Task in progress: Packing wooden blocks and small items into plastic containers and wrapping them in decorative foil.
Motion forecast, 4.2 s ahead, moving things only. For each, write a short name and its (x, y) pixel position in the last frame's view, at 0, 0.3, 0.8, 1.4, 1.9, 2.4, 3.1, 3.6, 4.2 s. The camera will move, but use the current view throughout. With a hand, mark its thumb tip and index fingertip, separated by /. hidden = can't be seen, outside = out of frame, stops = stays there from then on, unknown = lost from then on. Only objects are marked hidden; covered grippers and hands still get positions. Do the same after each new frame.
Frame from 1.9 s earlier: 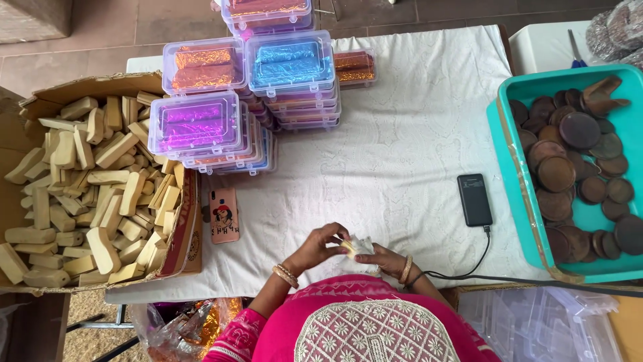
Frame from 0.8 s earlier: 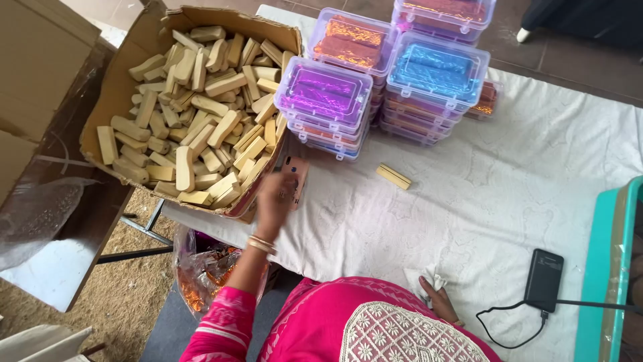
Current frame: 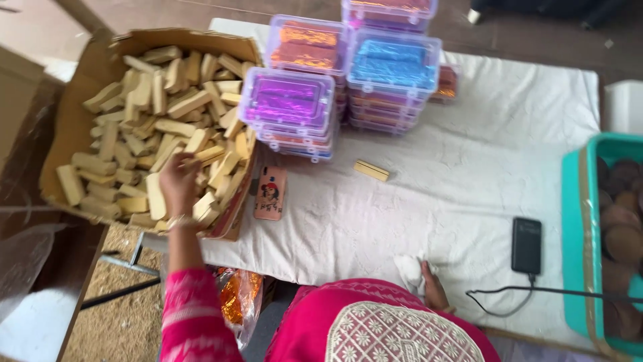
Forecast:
pale wooden block: (372, 171) (372, 171) (372, 171) (372, 171) (372, 171) (372, 171) (379, 195) (396, 260) (391, 194)
pale wooden block: (206, 156) (263, 205) (362, 249) (376, 240) (384, 196) (385, 196) (383, 159) stops
crumpled white wiping cloth: (410, 269) (406, 249) (378, 252) (393, 255) (424, 255) (428, 257) (433, 242) (415, 251) (435, 255)
left hand: (201, 163)/(194, 156) (247, 210)/(247, 204) (369, 255)/(372, 242) (381, 239)/(386, 229) (377, 202)/(378, 190) (380, 200)/(381, 194) (378, 202)/(381, 194) (402, 249)/(408, 250) (380, 197)/(393, 186)
right hand: (429, 263)/(418, 263) (424, 247)/(410, 249) (366, 265)/(368, 240) (383, 256)/(384, 252) (412, 253)/(415, 254) (416, 253)/(424, 249) (436, 243)/(430, 239) (403, 252)/(408, 242) (430, 250)/(435, 246)

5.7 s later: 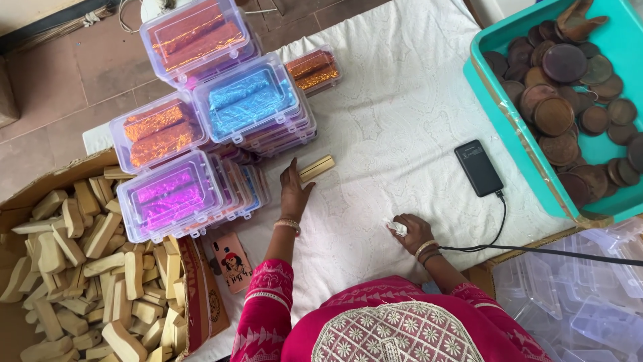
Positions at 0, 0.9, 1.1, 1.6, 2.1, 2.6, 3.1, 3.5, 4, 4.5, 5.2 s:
crumpled white wiping cloth: (397, 227) (394, 230) (386, 235) (385, 236) (390, 233) (380, 229) (279, 217) stops
orange and silver foil sheet: hidden hidden hidden outside outside outside outside (311, 255) (354, 236) (348, 219) (349, 225)
left hand: (315, 185)/(296, 160) (296, 306)/(286, 287) (285, 328)/(274, 310) outside outside outside (243, 361)/(240, 350) (324, 261)/(323, 247) (353, 254)/(353, 237) (355, 255)/(357, 241) (337, 224)/(329, 205)
right hand: (389, 229)/(394, 221) (384, 230)/(390, 222) (375, 236)/(381, 230) (374, 237)/(380, 229) (379, 233)/(386, 225) (370, 222)/(378, 224) (300, 231)/(299, 206) (338, 242)/(332, 246) (360, 223)/(358, 211) (360, 212)/(361, 202) (360, 243)/(350, 216)

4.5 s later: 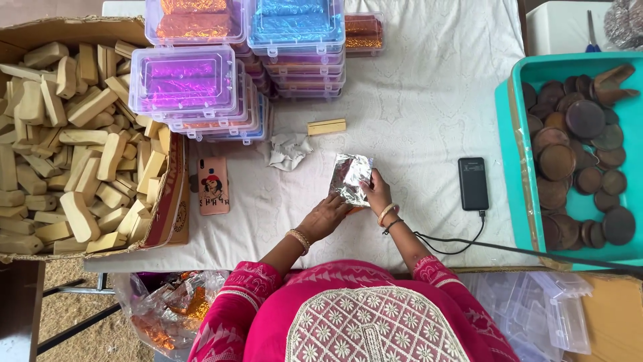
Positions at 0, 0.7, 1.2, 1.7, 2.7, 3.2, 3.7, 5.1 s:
pale wooden block: (327, 126) (327, 126) (327, 126) (327, 126) (343, 146) (347, 177) (345, 177) (343, 181)
pale wooden block: (327, 131) (327, 131) (327, 131) (327, 131) (340, 150) (346, 181) (344, 182) (343, 189)
left hand: (344, 217)/(350, 205) (336, 183)/(336, 163) (334, 165)/(330, 159) (339, 220)/(344, 195) (343, 219)/(347, 190) (339, 219)/(336, 190) (334, 200)/(331, 181) (331, 170)/(333, 161)
right hand: (360, 181)/(365, 173) (349, 209)/(351, 181) (345, 220)/(347, 180) (345, 200)/(346, 181) (351, 156)/(350, 140) (355, 188)/(356, 171) (354, 188)/(354, 171) (353, 195)/(351, 174)

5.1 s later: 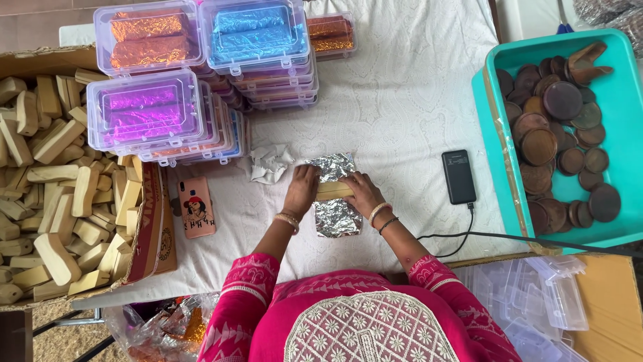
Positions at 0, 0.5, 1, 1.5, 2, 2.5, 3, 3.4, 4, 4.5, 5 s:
left hand: (319, 178)/(320, 168) (328, 171)/(326, 164) (331, 189)/(330, 180) (323, 190)/(330, 184) (317, 194)/(326, 190) (338, 193)/(333, 178) (335, 194)/(337, 175) (335, 194)/(337, 175) (335, 194)/(338, 177) (326, 190)/(337, 176) (324, 190)/(330, 176)
right hand: (344, 200)/(340, 179) (344, 198)/(340, 179) (342, 198)/(345, 181) (344, 195)/(359, 172) (354, 195)/(345, 186) (352, 192)/(348, 186) (351, 194)/(352, 189) (339, 225)/(345, 210) (348, 214)/(345, 203) (352, 190)/(347, 179) (348, 181)/(348, 179)

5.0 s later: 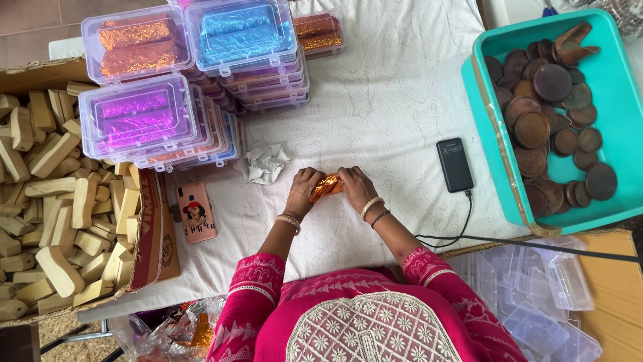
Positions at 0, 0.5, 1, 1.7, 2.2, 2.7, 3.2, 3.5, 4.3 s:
orange and silver foil sheet: (328, 186) (327, 184) (329, 183) (337, 188) (335, 188) (337, 183) (338, 183) (339, 181) (339, 177)
left hand: (319, 190)/(324, 176) (314, 190)/(321, 178) (328, 209)/(316, 190) (322, 201)/(324, 190) (319, 203)/(324, 191) (322, 188)/(321, 182) (321, 181)/(318, 179) (322, 180)/(319, 178) (321, 181)/(328, 173)
right hand: (343, 180)/(342, 177) (342, 175)/(342, 174) (344, 175)/(343, 172) (346, 209)/(352, 205) (344, 186)/(343, 179) (350, 186)/(345, 180) (340, 190)/(347, 181) (344, 174)/(348, 172) (348, 174)/(349, 164)

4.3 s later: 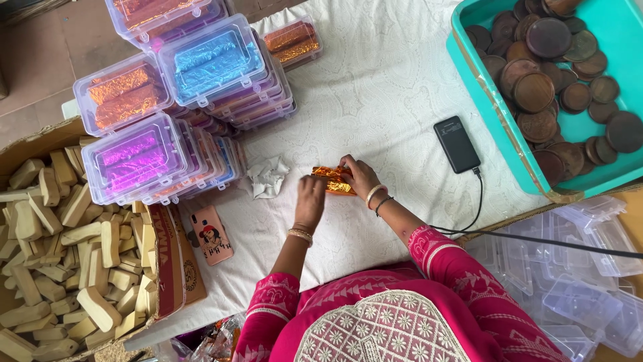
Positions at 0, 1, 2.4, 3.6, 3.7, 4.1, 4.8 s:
orange and silver foil sheet: (335, 180) (342, 188) (335, 192) (326, 125) (326, 123) (323, 122) (318, 131)
left hand: (319, 187)/(323, 179) (331, 196)/(335, 180) (328, 202)/(323, 184) (323, 134)/(312, 127) (323, 130)/(310, 123) (318, 135)/(306, 127) (317, 170)/(296, 153)
right hand: (343, 175)/(342, 165) (346, 177)/(349, 170) (340, 199)/(343, 184) (368, 199)/(370, 192) (371, 211)/(373, 204) (371, 219)/(373, 211) (370, 223)/(372, 212)

